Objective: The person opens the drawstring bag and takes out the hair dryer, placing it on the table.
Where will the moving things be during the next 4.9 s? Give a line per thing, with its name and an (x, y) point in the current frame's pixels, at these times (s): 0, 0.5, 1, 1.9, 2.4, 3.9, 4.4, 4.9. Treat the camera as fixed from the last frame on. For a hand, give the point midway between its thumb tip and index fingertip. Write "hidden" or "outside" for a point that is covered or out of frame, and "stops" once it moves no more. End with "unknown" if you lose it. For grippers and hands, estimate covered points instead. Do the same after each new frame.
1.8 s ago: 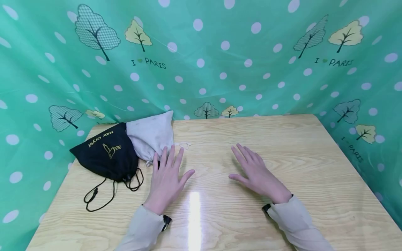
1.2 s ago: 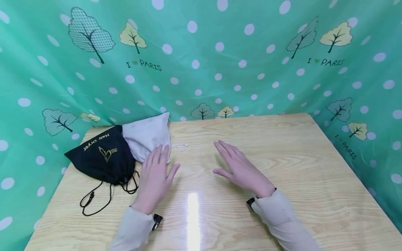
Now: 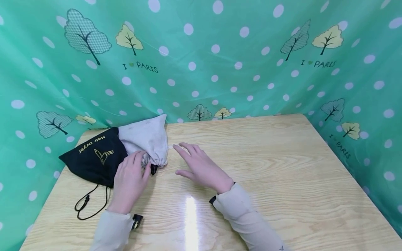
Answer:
gray drawstring bag: (146, 139) (146, 139) (146, 139) (147, 138) (147, 137) (151, 137) (152, 137) (154, 137)
left hand: (142, 160) (137, 160) (137, 160) (142, 156) (145, 158) (150, 159) stops
right hand: (172, 159) (159, 159) (153, 159) (153, 160) (154, 160) (158, 162) (160, 163) (161, 159)

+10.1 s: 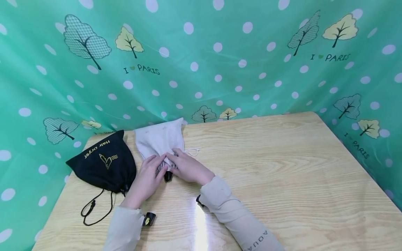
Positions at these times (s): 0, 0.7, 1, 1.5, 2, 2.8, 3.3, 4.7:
gray drawstring bag: (161, 141) (162, 141) (166, 141) (166, 141) (166, 141) (170, 141) (171, 141) (174, 142)
left hand: (163, 161) (165, 161) (168, 162) (165, 159) (165, 156) (170, 157) (172, 157) (173, 157)
right hand: (164, 161) (166, 161) (170, 162) (165, 156) (168, 156) (171, 157) stops

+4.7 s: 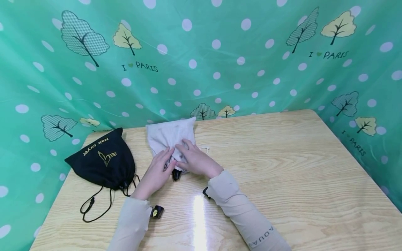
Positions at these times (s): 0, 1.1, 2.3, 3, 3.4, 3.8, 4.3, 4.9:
gray drawstring bag: (172, 139) (177, 140) (184, 141) (186, 140) (189, 140) (191, 140) (194, 139) (196, 139)
right hand: (172, 154) (178, 156) (185, 156) (188, 156) (191, 155) (193, 155) (196, 154) (199, 154)

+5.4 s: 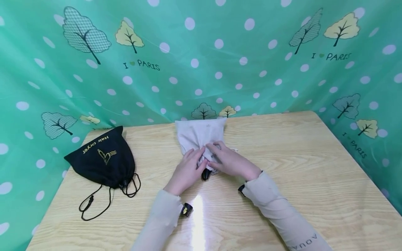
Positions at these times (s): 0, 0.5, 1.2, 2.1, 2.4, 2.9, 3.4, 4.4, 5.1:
right hand: (205, 154) (208, 153) (213, 153) (219, 169) (218, 170) (217, 168) (221, 169) (218, 167) (223, 166)

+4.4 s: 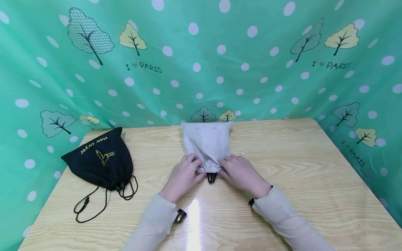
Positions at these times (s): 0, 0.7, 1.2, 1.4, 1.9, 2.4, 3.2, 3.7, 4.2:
left hand: (202, 172) (199, 173) (200, 173) (202, 172) (200, 173) (199, 173) (198, 174) (195, 173) (193, 173)
right hand: (217, 171) (222, 170) (221, 172) (222, 172) (222, 172) (223, 170) (224, 170) (228, 169) (228, 169)

